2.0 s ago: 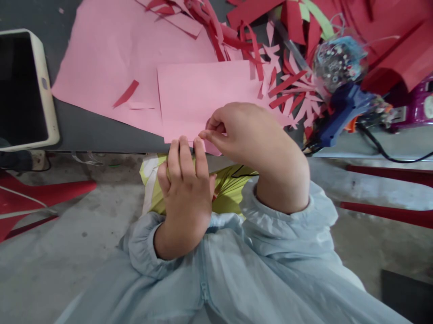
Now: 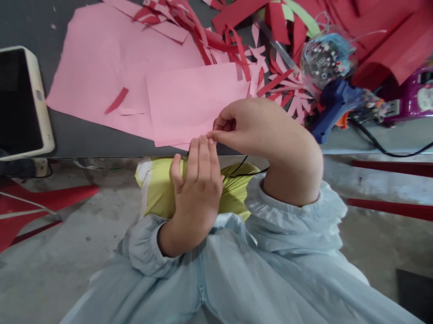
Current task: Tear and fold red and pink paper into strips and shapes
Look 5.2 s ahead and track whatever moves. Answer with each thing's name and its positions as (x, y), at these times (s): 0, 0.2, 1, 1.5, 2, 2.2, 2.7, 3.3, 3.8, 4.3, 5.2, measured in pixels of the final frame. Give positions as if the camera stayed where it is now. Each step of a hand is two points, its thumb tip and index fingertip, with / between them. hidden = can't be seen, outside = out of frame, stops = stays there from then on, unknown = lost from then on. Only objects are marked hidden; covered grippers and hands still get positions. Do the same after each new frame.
left hand: (217, 172)/(212, 140) (217, 172)/(213, 141) (206, 172)/(197, 139) (205, 169)/(205, 138) (208, 168)/(216, 139) (210, 168)/(217, 138) (211, 168)/(204, 138) (211, 168)/(212, 138) (209, 166)/(221, 140) (214, 167)/(226, 141) (221, 164)/(237, 139)
right hand: (216, 131)/(215, 139) (216, 131)/(217, 139) (227, 132)/(226, 141) (224, 132)/(225, 136) (224, 132)/(224, 135) (223, 132)/(224, 136) (218, 132)/(218, 136) (238, 132)/(238, 141) (234, 132)/(234, 140) (253, 132)/(251, 141) (269, 138)/(257, 138)

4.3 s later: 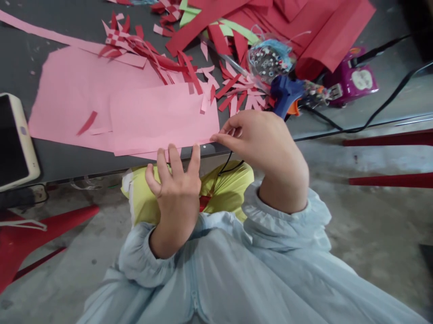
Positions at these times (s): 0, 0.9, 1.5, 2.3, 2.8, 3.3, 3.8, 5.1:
left hand: (193, 171)/(197, 146) (199, 167)/(208, 143) (199, 170)/(207, 144) (203, 169)/(209, 143) (202, 169)/(193, 143) (199, 170)/(207, 144) (191, 173)/(185, 147) (150, 176)/(132, 154)
right hand: (219, 134)/(220, 143) (231, 138)/(224, 139) (230, 160)/(216, 142) (229, 155)/(215, 138) (217, 135)/(219, 140) (217, 135)/(220, 140) (216, 135)/(220, 141) (217, 140)/(214, 132)

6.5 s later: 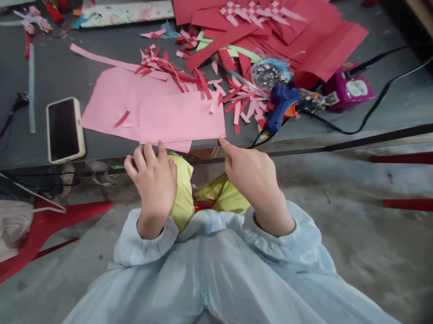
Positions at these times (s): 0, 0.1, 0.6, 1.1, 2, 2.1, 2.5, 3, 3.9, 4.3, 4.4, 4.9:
small rectangular pink paper sheet: (181, 117) (181, 117) (180, 118) (181, 117) (180, 119) (179, 118) (172, 115) (186, 136) (196, 153) (194, 150) (194, 153) (193, 156)
left hand: (169, 160)/(163, 142) (176, 161)/(171, 142) (154, 162)/(150, 144) (149, 162)/(143, 144) (151, 146)/(153, 140) (150, 146)/(152, 144) (134, 132)/(140, 131) (152, 140)/(166, 144) (155, 117)/(155, 133) (171, 117)/(171, 125) (177, 118)/(177, 126) (187, 117)/(184, 132)
right hand: (231, 156)/(221, 139) (230, 155)/(221, 139) (231, 152)/(220, 140) (229, 154)/(221, 139) (232, 149)/(222, 141) (231, 150)/(221, 140) (230, 142)/(218, 122) (217, 140)/(207, 120) (209, 127)/(207, 130) (195, 127)/(194, 128) (188, 125)/(187, 126) (193, 120)/(188, 122)

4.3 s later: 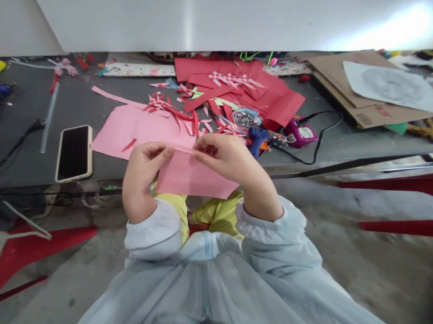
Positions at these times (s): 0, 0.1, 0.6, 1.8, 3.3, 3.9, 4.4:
left hand: (179, 148)/(176, 153) (184, 148)/(182, 153) (190, 148)/(187, 159) (180, 144)/(181, 147) (174, 141)/(174, 141) (170, 138)/(168, 140) (182, 146)/(185, 145)
right hand: (196, 155)/(195, 156) (191, 153)/(189, 154) (194, 149)/(190, 151) (210, 156)/(196, 158) (235, 160)/(233, 160) (239, 157)/(242, 156) (235, 146)/(232, 157)

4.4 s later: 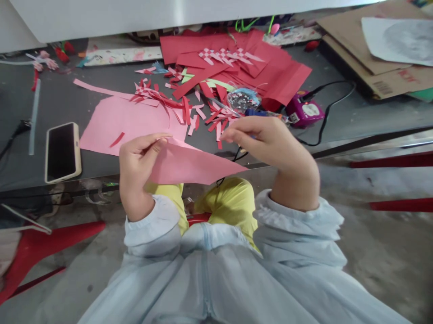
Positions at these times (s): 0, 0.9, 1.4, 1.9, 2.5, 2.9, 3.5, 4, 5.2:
small rectangular pink paper sheet: (191, 165) (187, 167) (186, 167) (187, 168) (190, 168) (198, 169) (203, 169) (203, 168) (225, 177)
left hand: (166, 138)/(169, 136) (190, 151)/(188, 152) (176, 149)/(177, 152) (170, 145)/(169, 147) (167, 144)/(164, 143) (197, 151)/(198, 151) (192, 146)/(191, 150) (177, 139)/(173, 147) (204, 191)/(202, 187)
right hand: (224, 134)/(223, 146) (187, 153)/(186, 157) (202, 156)/(202, 162) (224, 158)/(224, 164) (239, 157)/(239, 162) (213, 158)/(214, 162) (217, 157)/(218, 161) (245, 159)/(247, 162) (253, 157)/(250, 165)

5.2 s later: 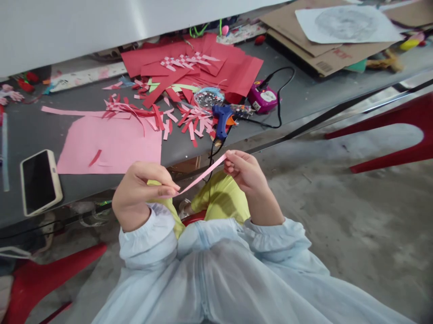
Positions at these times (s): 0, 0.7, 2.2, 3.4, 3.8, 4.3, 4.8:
small rectangular pink paper sheet: (202, 176) (215, 183) (185, 193) (184, 194) (183, 191) stops
left hand: (180, 193)/(178, 190) (188, 171)/(189, 154) (178, 154)/(175, 157) (173, 151)/(172, 153) (171, 150)/(171, 152) (167, 149)/(169, 152) (167, 148)/(168, 151)
right hand: (224, 151)/(226, 159) (213, 176)/(222, 177) (172, 158)/(175, 152) (176, 163)/(180, 156) (175, 158)/(184, 155) (175, 163)/(184, 158) (177, 163)/(181, 160)

